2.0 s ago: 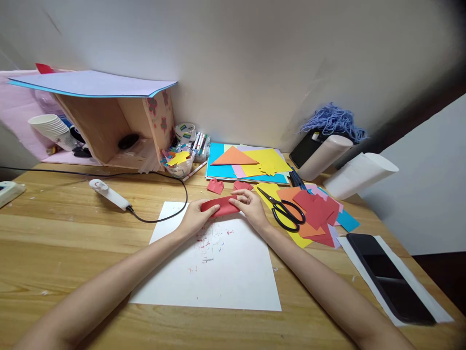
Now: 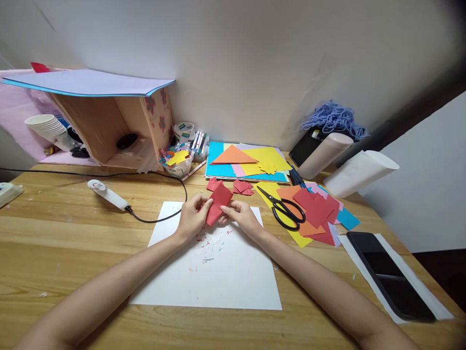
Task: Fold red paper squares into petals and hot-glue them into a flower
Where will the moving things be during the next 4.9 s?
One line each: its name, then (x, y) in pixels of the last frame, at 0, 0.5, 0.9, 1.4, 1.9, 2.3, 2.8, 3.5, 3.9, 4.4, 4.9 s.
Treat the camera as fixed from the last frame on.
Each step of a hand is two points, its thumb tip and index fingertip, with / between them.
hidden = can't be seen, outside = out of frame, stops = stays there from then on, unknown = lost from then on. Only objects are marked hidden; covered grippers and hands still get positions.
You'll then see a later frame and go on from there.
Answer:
red paper square: (218, 203) (219, 202) (218, 203) (218, 206) (216, 209) (216, 207) (220, 199) (220, 199) (222, 194) (223, 194) (218, 191)
left hand: (213, 201)/(213, 205) (213, 200)/(213, 204) (214, 200)/(212, 205) (215, 202)/(213, 206) (217, 206)/(215, 206) (218, 207)/(214, 207) (220, 202)/(218, 204) (220, 204)/(220, 208) (220, 202)/(223, 206) (221, 203)/(226, 212) (216, 200)/(220, 217)
right hand: (221, 207)/(218, 210) (224, 204)/(221, 204) (228, 199)/(228, 206) (225, 202)/(225, 205) (224, 204)/(224, 206) (225, 203)/(223, 206) (231, 198)/(232, 204) (231, 198)/(239, 206) (229, 200)/(230, 202) (225, 205)/(224, 210) (242, 191)/(240, 194)

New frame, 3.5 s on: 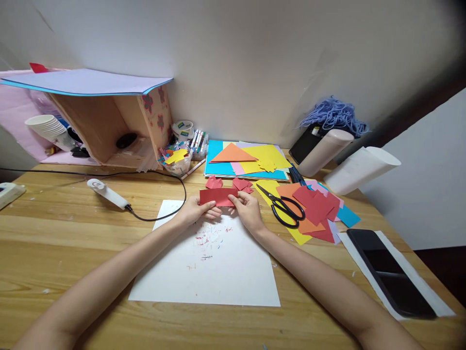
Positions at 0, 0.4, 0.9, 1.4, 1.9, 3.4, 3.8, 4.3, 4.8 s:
red paper square: (219, 197) (220, 192) (222, 192) (217, 189) (217, 197) (220, 195) (220, 202) (214, 210) (214, 210)
left hand: (219, 202)/(219, 206) (218, 200)/(222, 204) (219, 201)/(224, 210) (215, 198)/(218, 215) (223, 207)/(220, 209) (210, 201)/(208, 184) (205, 207)/(208, 208) (206, 229)/(212, 227) (207, 220)/(204, 224)
right hand: (229, 196)/(238, 205) (228, 198)/(229, 200) (223, 203)/(223, 208) (241, 189)/(239, 192) (225, 202)/(225, 204) (229, 198)/(234, 201) (229, 200)/(239, 206) (228, 223)/(229, 208) (228, 216)/(232, 220)

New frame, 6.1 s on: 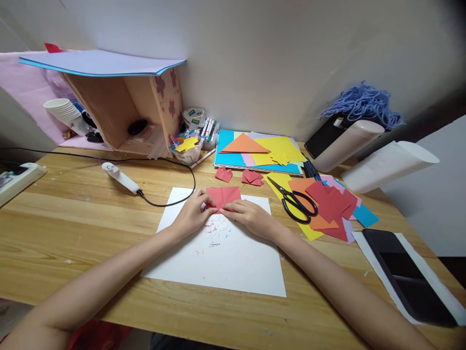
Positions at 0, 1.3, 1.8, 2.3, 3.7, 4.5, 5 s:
red paper square: (223, 198) (223, 200) (224, 200) (223, 207) (223, 217) stops
left hand: (216, 208)/(215, 208) (204, 221)/(210, 220) (212, 220)/(217, 216) (213, 214)/(215, 214) (213, 214)/(224, 203) (217, 217)/(228, 207) (220, 224)/(228, 209)
right hand: (233, 216)/(220, 214) (242, 217)/(234, 214) (250, 213)/(247, 217) (240, 211)/(236, 210) (235, 215)/(225, 209) (234, 215)/(225, 209) (236, 219)/(236, 219)

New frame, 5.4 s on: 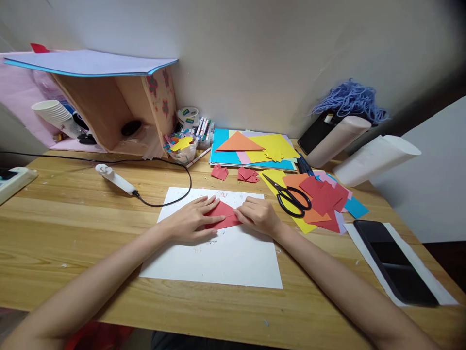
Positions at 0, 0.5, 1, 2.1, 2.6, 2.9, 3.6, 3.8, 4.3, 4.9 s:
left hand: (214, 233)/(226, 218) (213, 213)/(217, 213) (214, 210)/(207, 199) (209, 205)/(208, 205) (211, 213)/(217, 215) (212, 215)/(217, 214) (208, 219)/(218, 213) (207, 224)/(217, 215) (208, 227)/(219, 215) (208, 223)/(212, 223)
right hand: (236, 212)/(242, 218) (231, 215)/(223, 210) (230, 215)/(220, 204) (230, 214)/(220, 206) (230, 214)/(221, 206) (229, 214)/(220, 205) (224, 213)/(220, 205) (224, 213)/(220, 204) (223, 213)/(219, 204) (222, 207)/(219, 206)

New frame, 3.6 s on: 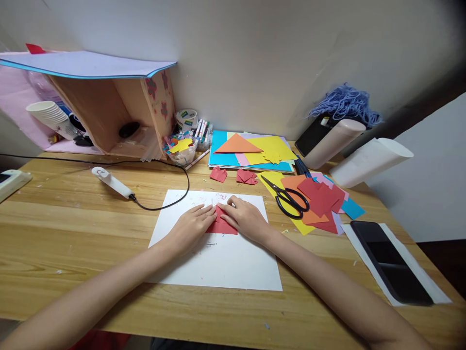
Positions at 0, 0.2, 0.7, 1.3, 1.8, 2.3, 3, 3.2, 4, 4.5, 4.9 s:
red paper square: (219, 221) (220, 221) (220, 222) (220, 222) (220, 222) (221, 222) (220, 222) (220, 223) (216, 221) (218, 212) (219, 210)
left hand: (207, 222)/(217, 216) (206, 226)/(216, 218) (208, 230)/(218, 217) (207, 226)/(212, 226) (213, 230)/(217, 223) (214, 227)/(210, 230) (213, 227)/(213, 225) (212, 226)/(211, 224) (216, 218)/(207, 218) (209, 219)/(214, 218) (212, 221)/(214, 221)
right hand: (223, 215)/(220, 207) (223, 215)/(219, 207) (223, 216)/(218, 207) (221, 210)/(219, 209) (218, 216)/(218, 207) (222, 214)/(213, 210) (221, 213)/(215, 209) (220, 212)/(216, 209) (223, 215)/(222, 212) (233, 215)/(226, 216) unknown

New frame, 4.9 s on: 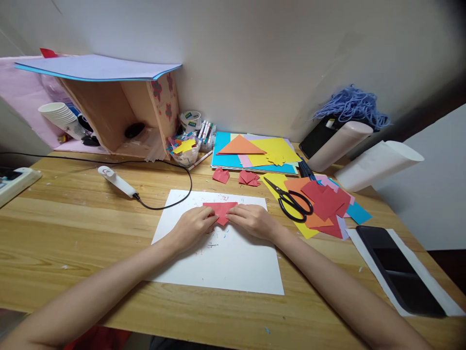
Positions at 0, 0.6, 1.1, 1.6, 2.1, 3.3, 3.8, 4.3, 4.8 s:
left hand: (213, 222)/(216, 222) (215, 210)/(209, 215) (215, 210)/(209, 216) (214, 211)/(209, 210) (215, 213)/(226, 209) (213, 213)/(224, 209) (211, 213)/(224, 208) (217, 219)/(225, 208) (215, 209)/(220, 211)

